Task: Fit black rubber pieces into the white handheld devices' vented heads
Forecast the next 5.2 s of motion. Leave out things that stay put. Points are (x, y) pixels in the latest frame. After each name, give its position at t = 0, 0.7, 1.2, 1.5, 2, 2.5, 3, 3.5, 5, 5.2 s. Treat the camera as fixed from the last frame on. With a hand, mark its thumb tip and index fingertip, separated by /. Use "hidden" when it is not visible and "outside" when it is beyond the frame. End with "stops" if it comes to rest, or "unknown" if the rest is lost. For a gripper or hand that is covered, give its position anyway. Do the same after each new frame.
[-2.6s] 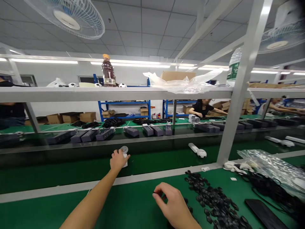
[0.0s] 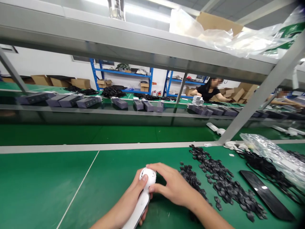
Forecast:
white handheld device with vented head: (144, 192) (144, 191) (145, 181) (145, 181) (144, 181) (144, 183) (144, 189) (144, 190) (136, 171) (137, 171)
small black rubber piece: hidden (164, 176) (154, 184) (154, 183) (153, 183) (154, 187) (155, 192) (154, 195) hidden hidden
left hand: (148, 174)/(150, 174) (146, 173)/(149, 172) (148, 184)/(147, 167) (147, 183)/(147, 167) (147, 183)/(149, 171) (148, 185)/(149, 174) (147, 191)/(146, 162) (146, 193)/(148, 162) (141, 180)/(140, 160) (142, 181)/(142, 160)
right hand: (151, 187)/(146, 170) (169, 177)/(170, 182) (155, 183)/(158, 190) (152, 185)/(158, 189) (151, 185)/(146, 170) (151, 189)/(147, 172) (147, 199)/(145, 168) (146, 204)/(143, 176) (183, 163)/(181, 163) (185, 161)/(183, 166)

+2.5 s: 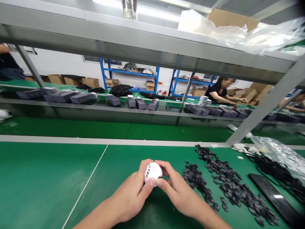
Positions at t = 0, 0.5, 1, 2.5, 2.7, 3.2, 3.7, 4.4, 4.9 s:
white handheld device with vented head: (153, 174) (153, 179) (154, 180) (144, 163) (145, 162) (147, 164) (150, 166) (149, 167) (142, 162)
small black rubber piece: (160, 181) (161, 185) (160, 188) hidden hidden hidden hidden hidden hidden
small black rubber piece: hidden hidden hidden hidden hidden (173, 158) (157, 175) (156, 176) hidden
left hand: (155, 178)/(156, 169) (154, 184)/(153, 157) (153, 185)/(155, 157) (147, 174)/(147, 155) (149, 175)/(149, 155) (150, 178)/(150, 157) (151, 184)/(153, 160) (159, 181)/(155, 161) (148, 166)/(146, 157)
right hand: (158, 182)/(154, 166) (154, 191)/(152, 163) (153, 195)/(150, 169) (188, 162)/(187, 162) (190, 160)/(188, 165) (174, 158)/(172, 160) (156, 179)/(160, 184) (155, 178)/(152, 159) (189, 169)/(186, 170)

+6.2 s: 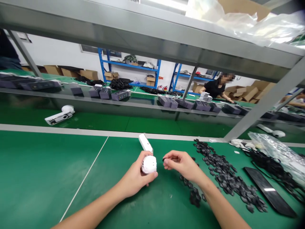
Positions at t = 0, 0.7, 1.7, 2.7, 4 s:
white handheld device with vented head: (148, 155) (150, 155) (151, 154) (143, 153) (154, 159)
small black rubber piece: (164, 160) (158, 169) (156, 169) hidden hidden
left hand: (156, 171)/(153, 156) (157, 177)/(161, 163) (162, 173)/(161, 164) (156, 170)/(152, 154) (158, 175)/(158, 169)
right hand: (163, 160)/(162, 162) (157, 173)/(159, 174) (156, 170)/(153, 162) (168, 170)/(167, 172) (160, 171)/(159, 177)

